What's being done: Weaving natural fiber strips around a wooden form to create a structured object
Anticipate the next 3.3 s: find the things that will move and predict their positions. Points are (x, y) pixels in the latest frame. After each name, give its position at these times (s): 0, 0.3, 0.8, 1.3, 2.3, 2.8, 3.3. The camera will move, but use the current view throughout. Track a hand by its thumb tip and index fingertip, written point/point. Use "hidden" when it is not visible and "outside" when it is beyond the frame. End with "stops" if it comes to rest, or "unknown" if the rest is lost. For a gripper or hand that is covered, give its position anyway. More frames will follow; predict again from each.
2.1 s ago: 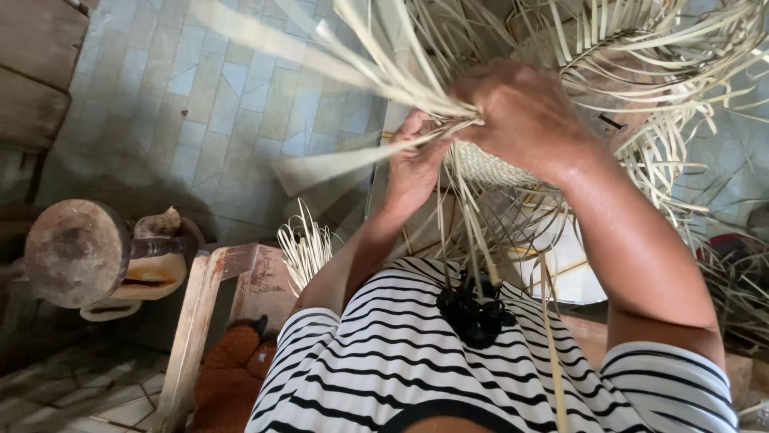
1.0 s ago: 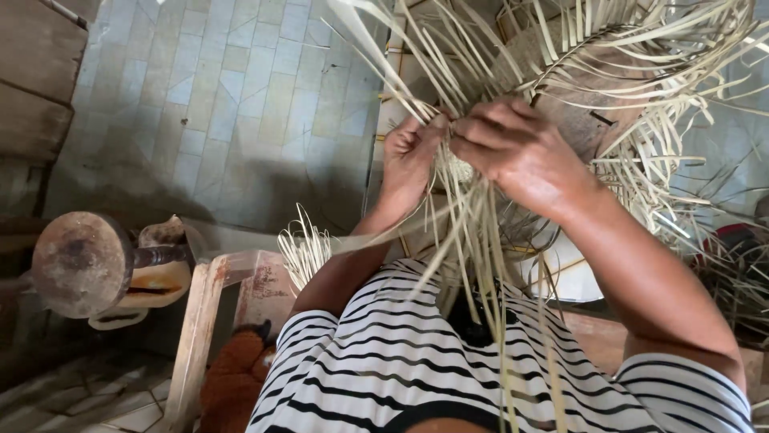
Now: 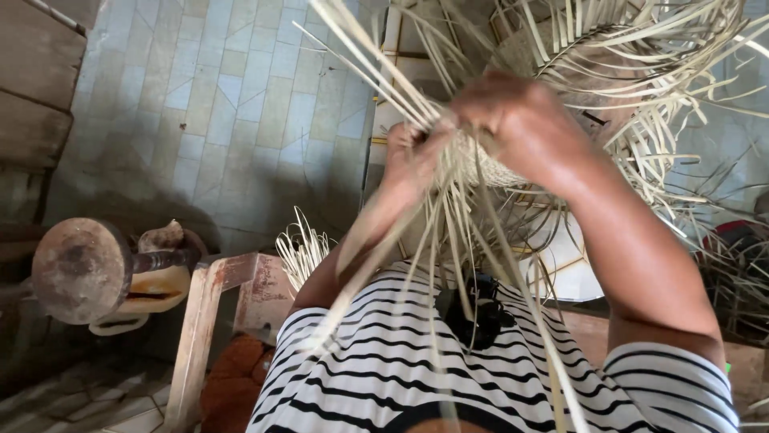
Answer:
left hand: (449, 134)/(449, 125) (457, 127)/(457, 136) (449, 130)/(452, 116) (453, 126)/(457, 108) (465, 124)/(460, 104) stops
right hand: (460, 105)/(459, 133) (428, 87)/(420, 81) (474, 145)/(456, 129) (424, 59)/(414, 40) (469, 62)/(473, 80) (467, 77)/(466, 93) (447, 64)/(443, 74)

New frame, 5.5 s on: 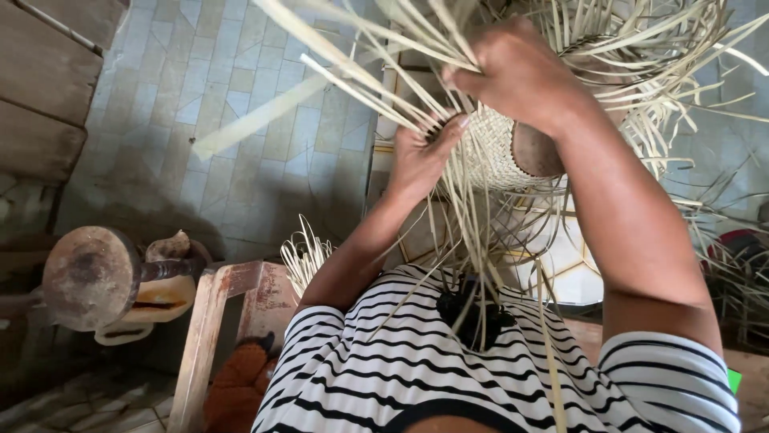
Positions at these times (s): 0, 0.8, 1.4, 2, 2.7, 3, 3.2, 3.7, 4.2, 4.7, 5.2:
left hand: (461, 128)/(462, 115) (473, 117)/(474, 107) (479, 115)/(479, 102) (481, 110)/(479, 112) (486, 112)/(477, 122) (486, 108)/(482, 107) (490, 104)/(489, 94) (494, 100)/(486, 118) (497, 99)/(495, 90) (501, 99)/(487, 116) (503, 99)/(499, 92)
right hand: (445, 82)/(456, 89) (509, 110)/(492, 127) (485, 113)/(478, 110) (462, 67)/(451, 54) (491, 124)/(495, 119) (476, 59)/(469, 55) (494, 95)/(500, 91) (495, 76)/(495, 70) (502, 86)/(506, 78) (525, 78)/(517, 91) (507, 27)/(516, 30)

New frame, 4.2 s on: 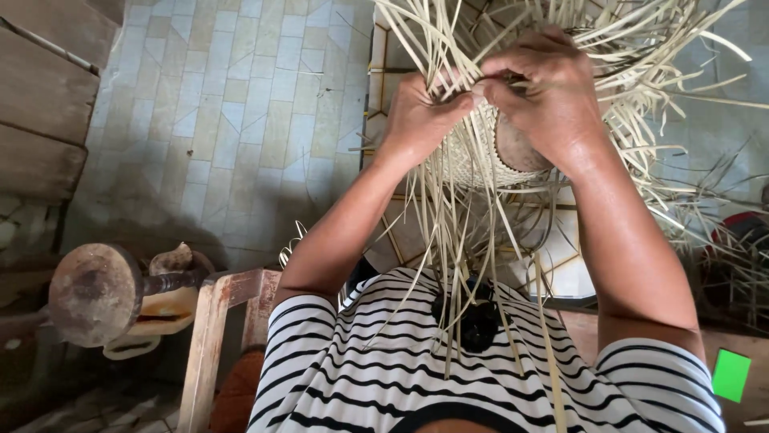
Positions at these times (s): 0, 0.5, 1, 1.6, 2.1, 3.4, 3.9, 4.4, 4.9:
left hand: (477, 96)/(475, 88) (482, 96)/(469, 113) (484, 96)/(480, 89) (498, 91)/(479, 86) (493, 87)/(489, 77) (489, 94)/(481, 66) (498, 83)/(480, 85) (502, 80)/(491, 78) (493, 68)/(475, 62)
right hand: (480, 83)/(483, 75) (502, 73)/(494, 87) (478, 24)/(488, 27) (499, 114)/(499, 111) (490, 24)/(472, 31) (511, 28)/(491, 44) (541, 121)/(528, 122) (529, 15)/(527, 35) unknown

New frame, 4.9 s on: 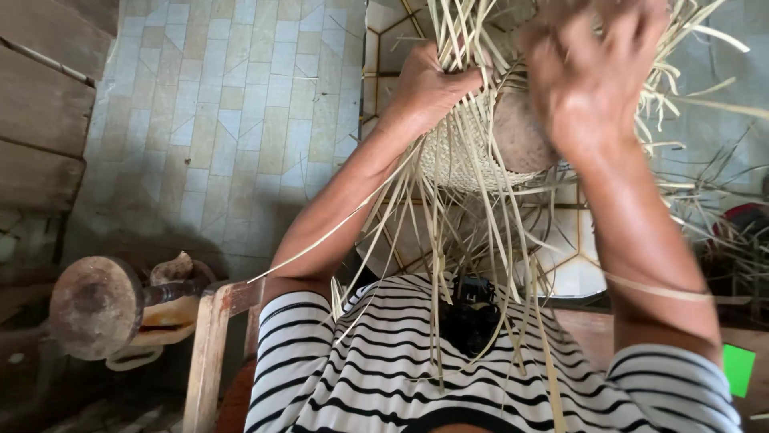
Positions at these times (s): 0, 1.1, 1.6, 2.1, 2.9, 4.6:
woven fiber piece on wooden form: (499, 120) (490, 133) (495, 135) (498, 140) (476, 142) (476, 142)
single long fiber strip: (550, 361) (550, 361) (595, 393) (598, 394) (487, 193) (418, 142)
left hand: (486, 73)/(467, 68) (422, 132)/(421, 124) (496, 189)/(469, 165) (477, 194)/(460, 171) (493, 198)/(473, 168) (382, 163)/(388, 166)

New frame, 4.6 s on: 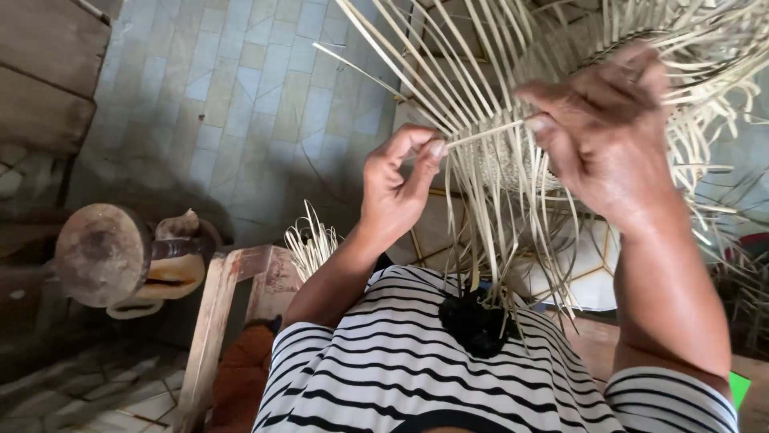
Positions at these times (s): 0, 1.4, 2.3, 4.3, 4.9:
woven fiber piece on wooden form: (529, 132) (529, 132) (521, 149) (549, 124) (539, 133)
single long fiber strip: (487, 133) (464, 128) (451, 135) (537, 88) (483, 118)
left hand: (436, 150)/(442, 154) (415, 155)/(421, 153) (440, 142)/(445, 146) (450, 137)/(451, 131) (447, 143)/(451, 132)
right hand: (553, 111)/(532, 102) (517, 98)/(525, 98) (467, 122)/(477, 118) (764, 126)/outside (472, 153)/(475, 127)

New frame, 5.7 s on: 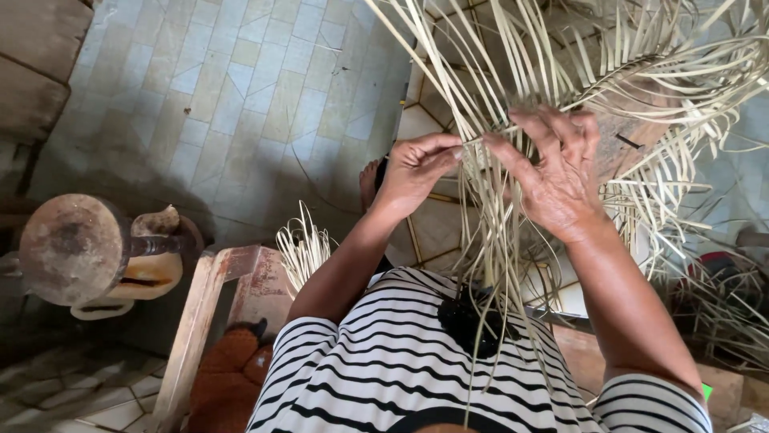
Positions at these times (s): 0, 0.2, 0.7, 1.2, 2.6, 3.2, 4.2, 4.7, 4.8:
woven fiber piece on wooden form: (547, 144) (552, 145) (558, 143) (558, 145) (557, 145) (561, 142) stops
single long fiber strip: (495, 135) (496, 138) hidden hidden (515, 120) hidden hidden hidden hidden
left hand: (463, 154)/(469, 141) (464, 156)/(470, 144) (465, 155)/(471, 153) (466, 163)/(464, 154) (466, 150)/(470, 140) (472, 158)/(468, 132) (476, 140)/(479, 133) (471, 154)/(469, 137) (475, 144)/(477, 133)
right hand: (501, 157)/(485, 136) (482, 162)/(470, 143) (477, 166)/(472, 147) (470, 150)/(476, 140) (481, 167)/(472, 162) (463, 126)/(429, 68) (496, 156)/(490, 158) (496, 132)/(491, 135) (485, 169)/(489, 155)

